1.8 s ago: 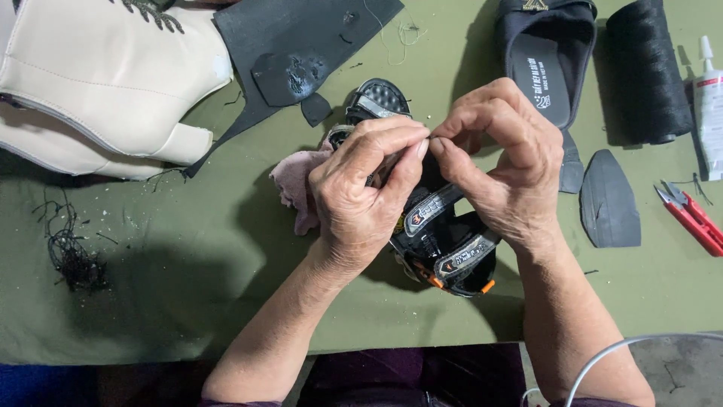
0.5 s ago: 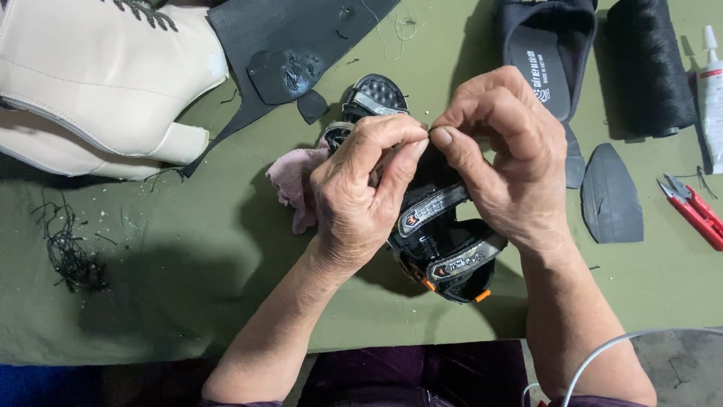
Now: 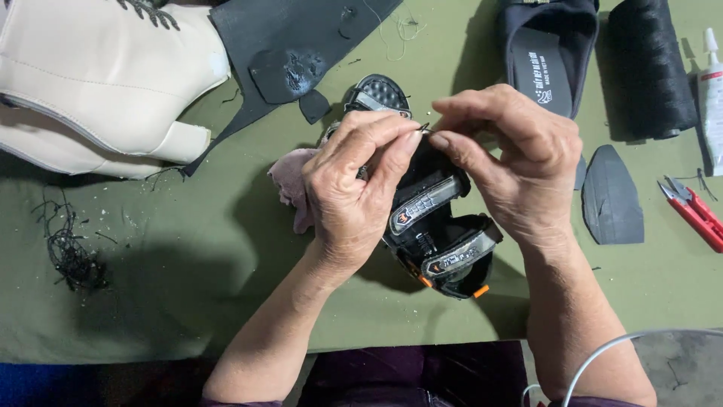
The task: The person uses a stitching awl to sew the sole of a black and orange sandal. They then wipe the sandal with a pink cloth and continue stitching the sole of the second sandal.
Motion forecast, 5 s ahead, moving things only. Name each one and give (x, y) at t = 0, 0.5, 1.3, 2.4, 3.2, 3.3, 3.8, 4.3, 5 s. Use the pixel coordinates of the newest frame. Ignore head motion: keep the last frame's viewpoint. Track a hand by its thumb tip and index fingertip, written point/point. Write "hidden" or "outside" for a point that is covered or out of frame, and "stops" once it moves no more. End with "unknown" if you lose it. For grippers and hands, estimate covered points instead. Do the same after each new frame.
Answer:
black and orange sandal: (434, 215) (433, 216) (436, 217) (445, 224) (447, 218) (449, 218) (458, 233) (450, 246) (458, 238)
length of black thread: (425, 128) (427, 130) (425, 138) (458, 140) (496, 146) (491, 150) (470, 168) (466, 193) (448, 135)
left hand: (409, 132)/(414, 125) (409, 134)/(415, 132) (409, 135)/(415, 131) (433, 149)/(427, 130) (434, 155)/(412, 124) (435, 157)/(425, 131) (446, 171)/(439, 141) (451, 181)/(451, 151) (450, 179)/(449, 153)
right hand: (426, 134)/(439, 109) (444, 125)/(435, 114) (425, 139)/(440, 146) (474, 127)/(469, 127) (614, 119)/(613, 131) (691, 161)/(692, 187) (482, 135)/(426, 135) (478, 154)/(424, 148) (455, 129)/(459, 134)

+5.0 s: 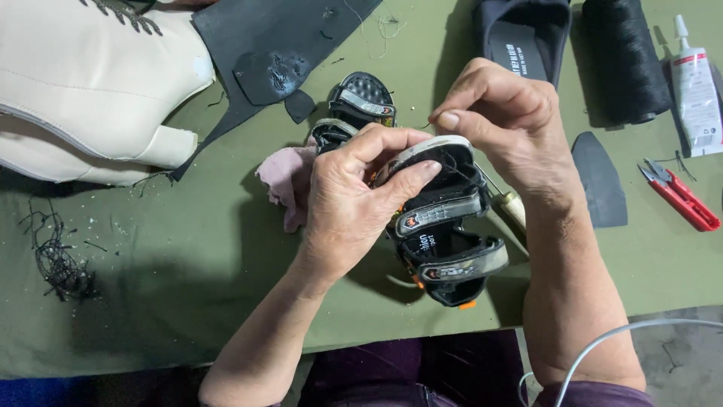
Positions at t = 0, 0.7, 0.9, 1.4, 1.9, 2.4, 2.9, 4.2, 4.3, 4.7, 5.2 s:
black and orange sandal: (445, 224) (452, 223) (453, 224) (448, 226) (433, 230) (429, 228) (429, 226) (428, 232) (428, 233) (441, 231) (426, 229)
length of black thread: (430, 124) (438, 118) (440, 119) (433, 118) (395, 127) (393, 120) (388, 127) (409, 153) (412, 155) (435, 146) (438, 144)
left hand: (434, 167)/(432, 141) (437, 174)/(443, 135) (436, 175)/(445, 135) (436, 165)/(447, 131) (400, 141)/(399, 135) (387, 130)/(389, 138) (376, 130)/(377, 143) (379, 128)/(380, 139) (382, 128)/(382, 141) (424, 173)/(388, 93) (412, 164)/(396, 95)
right hand: (437, 118)/(441, 123) (441, 86)/(446, 96) (444, 82)/(448, 95) (438, 87)/(442, 98) (437, 163)/(459, 153) (430, 153)/(452, 160) (408, 180)/(410, 154) (412, 155)/(419, 154) (421, 147)/(427, 156) (449, 138)/(454, 143) (450, 141)/(453, 148)

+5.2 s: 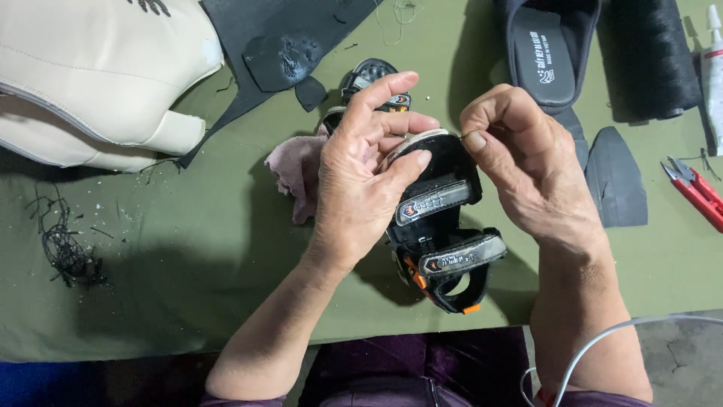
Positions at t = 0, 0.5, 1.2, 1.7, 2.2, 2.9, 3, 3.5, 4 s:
black and orange sandal: (441, 224) (452, 244) (439, 230) (442, 228) (443, 231) (479, 235) (469, 262) (454, 310) (451, 325)
length of black thread: (458, 135) (453, 133) (458, 151) (452, 138) (457, 131) (536, 192) (544, 252) (532, 322) (521, 345)
left hand: (428, 155)/(414, 82) (453, 171)/(454, 145) (432, 154)/(432, 115) (427, 156)/(435, 116) (434, 156)/(439, 122) (487, 249)/(484, 257) (481, 324)/(487, 299) (451, 363)/(466, 404) outside/(470, 387)
right hand: (471, 132)/(473, 139) (460, 126)/(474, 163) (432, 172)/(450, 153) (454, 138)/(465, 145) (464, 119)/(471, 129) (603, 207)/(596, 210) (576, 241)/(572, 241) (548, 310)/(548, 311) (544, 335)/(535, 333)

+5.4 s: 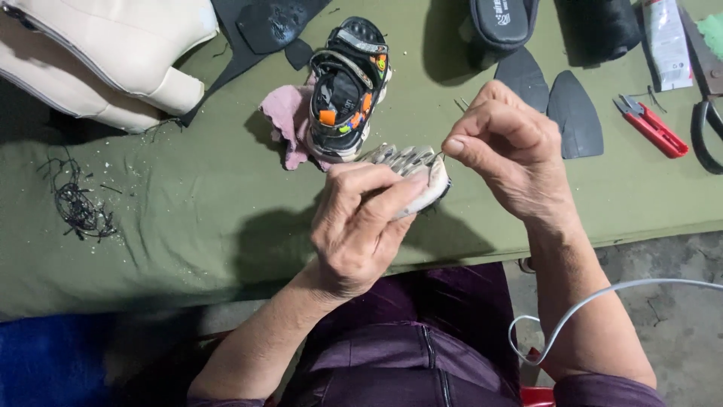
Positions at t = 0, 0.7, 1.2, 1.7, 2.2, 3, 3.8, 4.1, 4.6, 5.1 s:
black and orange sandal: (401, 183) (428, 189) (429, 198) (408, 199) (418, 189) (418, 192) (418, 215) (423, 209) (416, 206) (432, 149)
wooden-handled stitching awl: (465, 109) (465, 109) (465, 109) (465, 109) (465, 109) (465, 109) (465, 109) (465, 109) (465, 109) (520, 144)
length of black thread: (436, 157) (458, 171) (421, 129) (395, 134) (408, 125) (429, 111) (432, 103) (433, 100) (435, 102) (449, 77)
left hand: (411, 198)/(419, 175) (428, 205)/(433, 177) (384, 137)/(387, 114) (390, 138)/(387, 112) (409, 118)/(409, 95) (383, 131)/(400, 102) (410, 132)/(409, 141) (405, 128)/(404, 138) (401, 122)/(403, 130) (443, 58)/(438, 72)
right hand: (443, 145)/(456, 148) (462, 187)/(444, 155) (422, 121)/(425, 137) (400, 135)/(398, 143) (405, 137)/(422, 132) (445, 99)/(445, 110) unknown

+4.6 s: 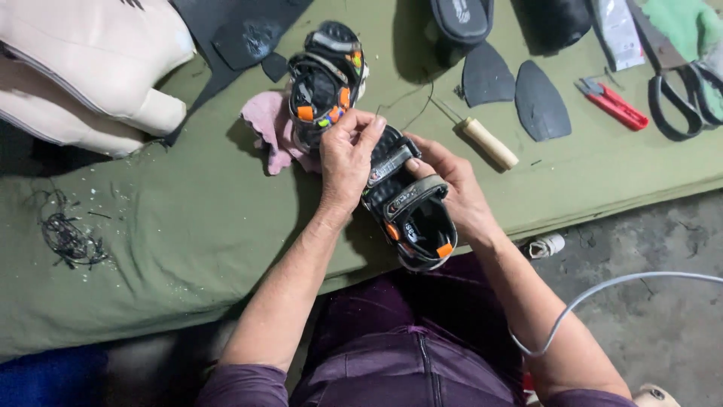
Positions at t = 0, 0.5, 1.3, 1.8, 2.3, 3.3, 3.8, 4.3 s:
black and orange sandal: (404, 198) (413, 141) (419, 151) (430, 179) (437, 141) (421, 153) stops
black and orange sandal: (327, 86) (327, 86) (327, 86) (327, 86) (327, 86) (322, 81) (270, 90) (280, 91)
pink cloth: (270, 128) (270, 128) (270, 128) (270, 128) (270, 128) (253, 113) (244, 105) (199, 129)
wooden-handled stitching awl: (483, 139) (492, 123) (488, 120) (500, 115) (495, 111) (480, 119) (481, 118) (495, 128)
length of black thread: (411, 98) (422, 72) (419, 78) (397, 92) stops
left hand: (381, 117)/(383, 124) (413, 53)/(409, 67) (389, 54)/(392, 64) (398, 128)/(388, 100) (405, 84)/(387, 38) (333, 129)/(307, 84) (293, 151)/(261, 128) (297, 163)/(254, 153)
right hand: (405, 161)/(395, 131) (490, 139)/(490, 122) (484, 136)/(493, 121) (497, 130)/(502, 115) (489, 129)/(501, 112) (482, 137)/(491, 118) (483, 133)/(492, 116) (614, 133)/(621, 116)

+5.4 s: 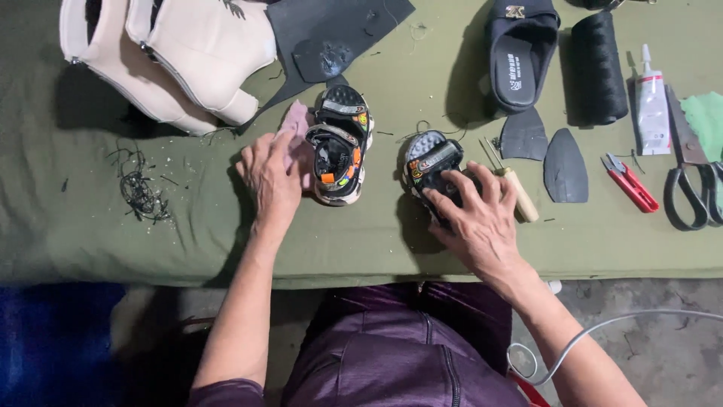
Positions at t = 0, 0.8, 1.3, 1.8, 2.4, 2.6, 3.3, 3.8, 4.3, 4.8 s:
black and orange sandal: (441, 183) (457, 163) stops
black and orange sandal: (340, 145) (340, 145) (334, 142) (331, 145) (338, 142) (344, 140) (372, 90) (359, 86) (344, 72) (345, 78)
pink cloth: (296, 133) (431, 211) (416, 114) (364, 80) (389, 74) (383, 110) (448, 74) (406, 139) (385, 106) (401, 169)
left hand: (294, 164)/(291, 137) (425, 220)/(409, 205) (326, 165)/(312, 139) (324, 159)/(310, 121) (328, 155)/(313, 136) (335, 155)/(317, 124) (356, 65)/(376, 71) (336, 86)/(383, 80) (333, 66)/(359, 69) (326, 71)/(365, 73)
right hand: (435, 229)/(430, 191) (430, 233)/(431, 217) (411, 110)/(415, 110) (359, 105)/(362, 105) (372, 103)/(371, 98) (373, 115)/(377, 120) (446, 93)/(439, 93) (378, 163)/(380, 158) (344, 153)/(368, 122) (395, 191)/(394, 151)

